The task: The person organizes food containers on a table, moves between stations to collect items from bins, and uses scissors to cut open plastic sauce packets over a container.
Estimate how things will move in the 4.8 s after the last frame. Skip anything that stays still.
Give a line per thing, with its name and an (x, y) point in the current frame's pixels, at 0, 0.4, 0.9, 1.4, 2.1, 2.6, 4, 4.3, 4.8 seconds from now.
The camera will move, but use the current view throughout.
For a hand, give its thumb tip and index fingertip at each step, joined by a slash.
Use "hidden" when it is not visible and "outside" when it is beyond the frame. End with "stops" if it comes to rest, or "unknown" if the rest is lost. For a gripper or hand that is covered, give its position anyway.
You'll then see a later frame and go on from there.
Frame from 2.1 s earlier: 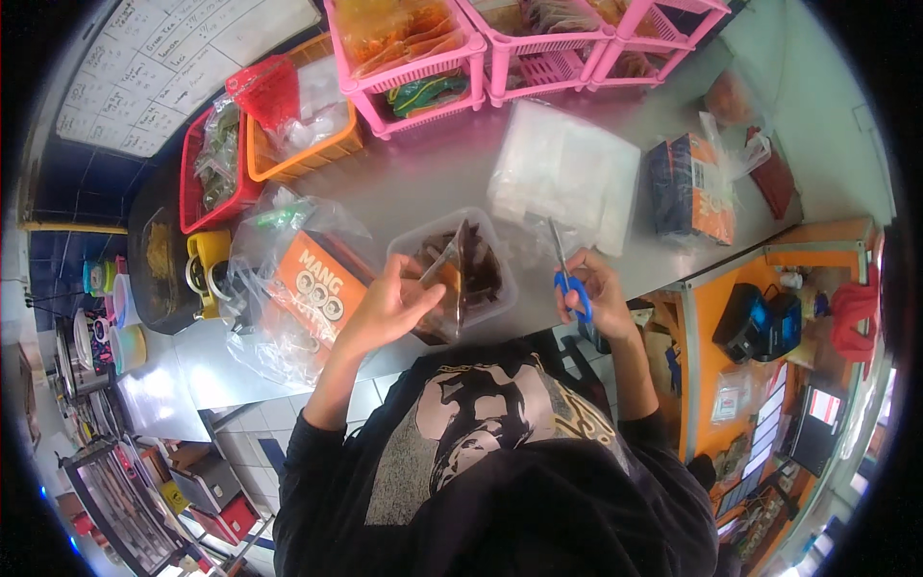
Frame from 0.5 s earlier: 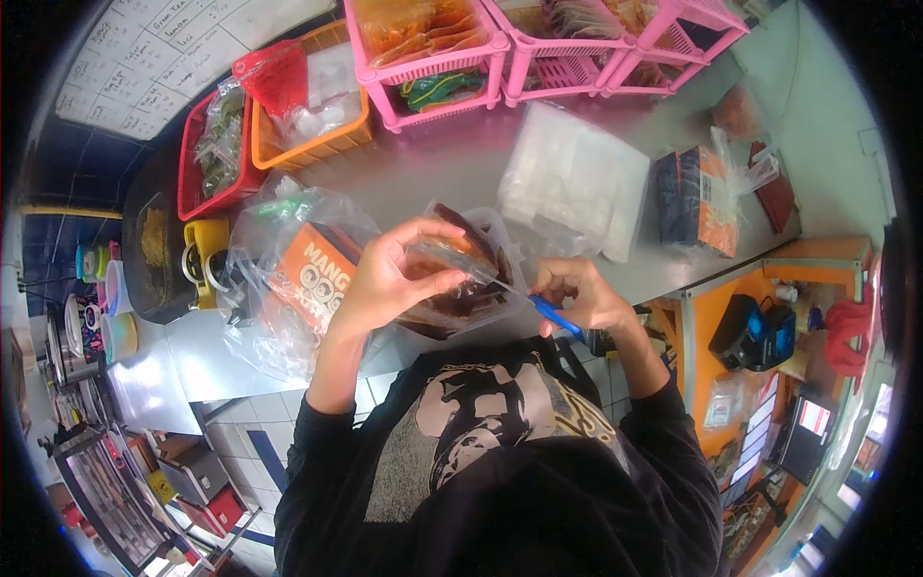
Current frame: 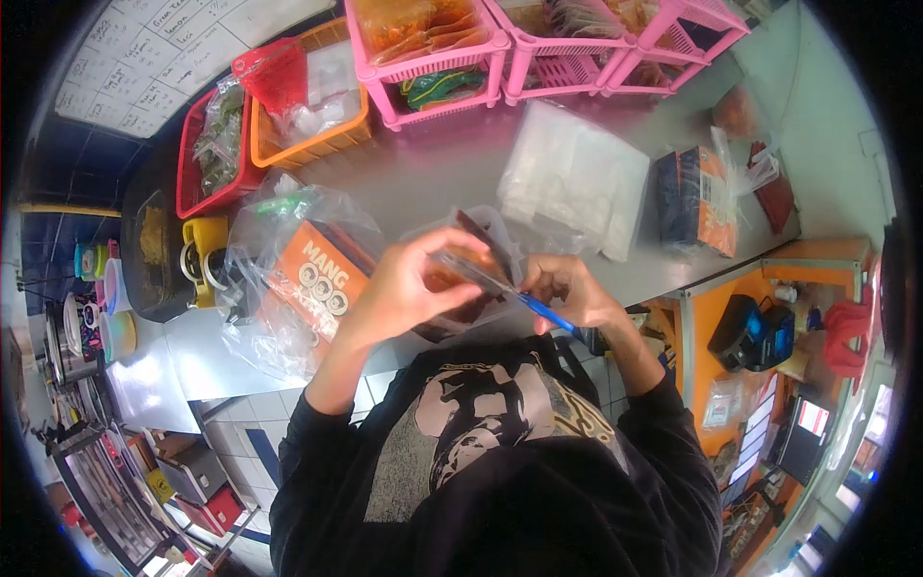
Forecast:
blue-handled scissors: (525, 300) (547, 303) (538, 294) (525, 294) (516, 297) (530, 264) (559, 290) (552, 287) (549, 289)
strip of brown sauce packets: (464, 267) (461, 259) (468, 259) (468, 261) (478, 282) (461, 278) (462, 261) stops
left hand: (474, 288)/(479, 246) (467, 276)/(469, 233) (477, 278)/(481, 234) (482, 286)/(487, 243) (497, 307)/(509, 258) (473, 290)/(469, 203) (435, 260)/(436, 235) (436, 261)/(435, 236) (432, 261)/(428, 235)
right hand: (528, 332)/(529, 295) (552, 340)/(547, 295) (541, 335)/(540, 286) (530, 324)/(532, 289) (516, 321)/(511, 282) (520, 290)/(531, 252) (576, 318)/(561, 292) (580, 309)/(552, 291) (577, 310)/(550, 292)

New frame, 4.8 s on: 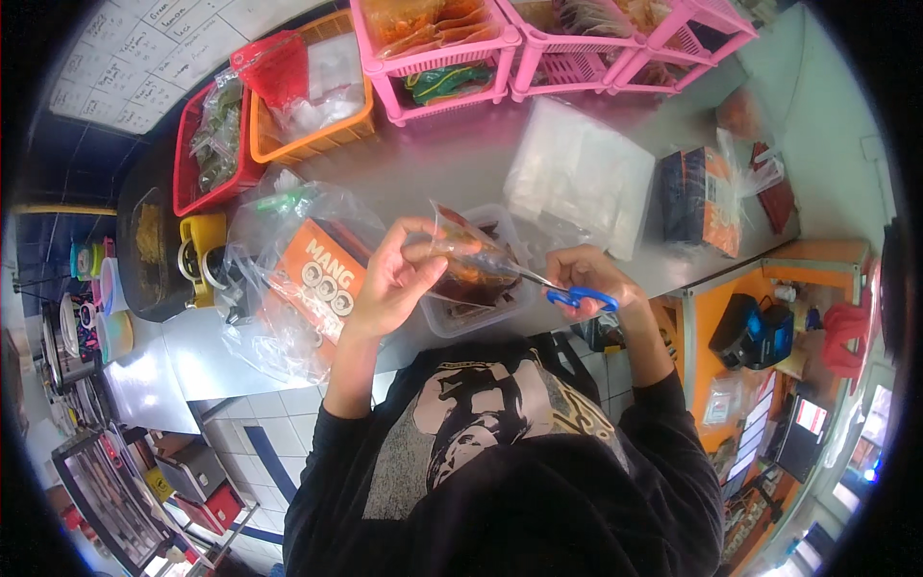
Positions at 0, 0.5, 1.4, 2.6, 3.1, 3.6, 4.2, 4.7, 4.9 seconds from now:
blue-handled scissors: (560, 290) (553, 290) (544, 291) (534, 299) (552, 288) (522, 269) (562, 189) (561, 307) (555, 295)
strip of brown sauce packets: (472, 260) (470, 258) (476, 256) (497, 265) (474, 284) (472, 284) (485, 260) (463, 255) (468, 257)
left hand: (441, 262)/(437, 235) (444, 260)/(440, 235) (471, 286)/(487, 249) (504, 303)/(519, 262) (477, 289)/(465, 221) (466, 285)/(447, 227) (463, 296)/(465, 285) (450, 273)/(457, 251) (455, 273)/(462, 251)
right hand: (589, 312)/(559, 293) (560, 320)/(556, 288) (550, 324)/(544, 291) (527, 323)/(522, 285) (556, 317)/(553, 286) (509, 285)/(514, 241) (529, 220)/(549, 167) (564, 335)/(559, 305) (560, 321)/(554, 295)

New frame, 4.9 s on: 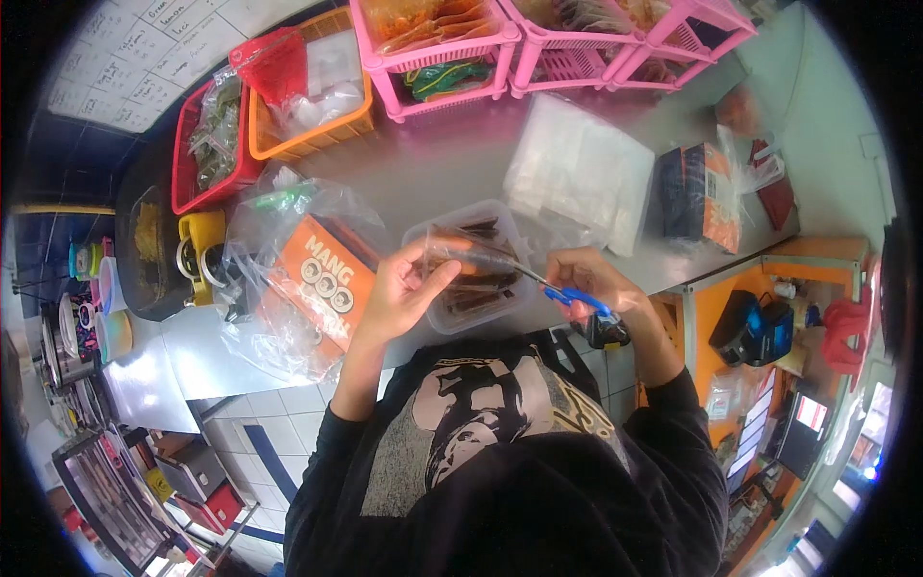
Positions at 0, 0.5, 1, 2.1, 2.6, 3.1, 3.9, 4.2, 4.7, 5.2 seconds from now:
blue-handled scissors: (555, 290) (548, 285) (544, 283) (529, 293) (552, 239) (489, 181) hidden hidden hidden (505, 185)
strip of brown sauce packets: (469, 252) (468, 256) (477, 268) (487, 275) (478, 259) hidden hidden hidden hidden hidden
left hand: (456, 268)/(463, 246) (455, 269)/(465, 248) (470, 281)/(473, 264) (496, 303)/(507, 275) (478, 267)/(462, 230) (201, 505)/(173, 439) outside outside outside (262, 442)/(338, 459)
right hand: (561, 316)/(555, 290) (556, 309)/(550, 283) (549, 308)/(547, 283) (528, 315)/(533, 269) (551, 252)/(559, 222) (511, 164)/(502, 156) (177, 438)/(175, 437) (211, 477)/(203, 482) outside (445, 501)/(463, 493)

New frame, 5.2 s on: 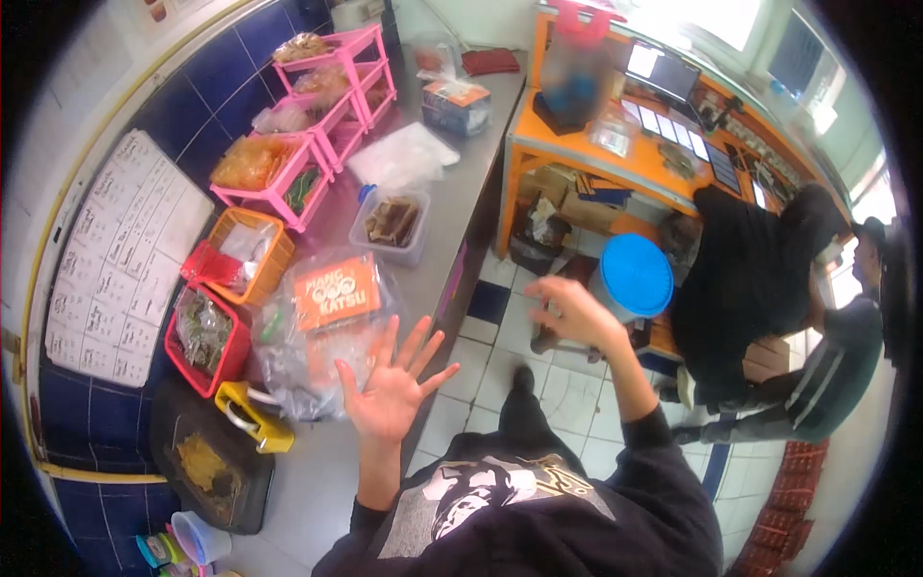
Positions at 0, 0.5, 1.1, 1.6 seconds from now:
dark red cloth: (490, 62) (490, 62) (475, 54) (365, 541)
left hand: (338, 356)/(402, 317) (384, 142)/(407, 138) (353, 165)/(364, 151) (378, 541)/(353, 503)
right hand: (533, 313)/(529, 292) (488, 77)/(488, 67) (450, 81)/(443, 75) (434, 543)/(363, 546)

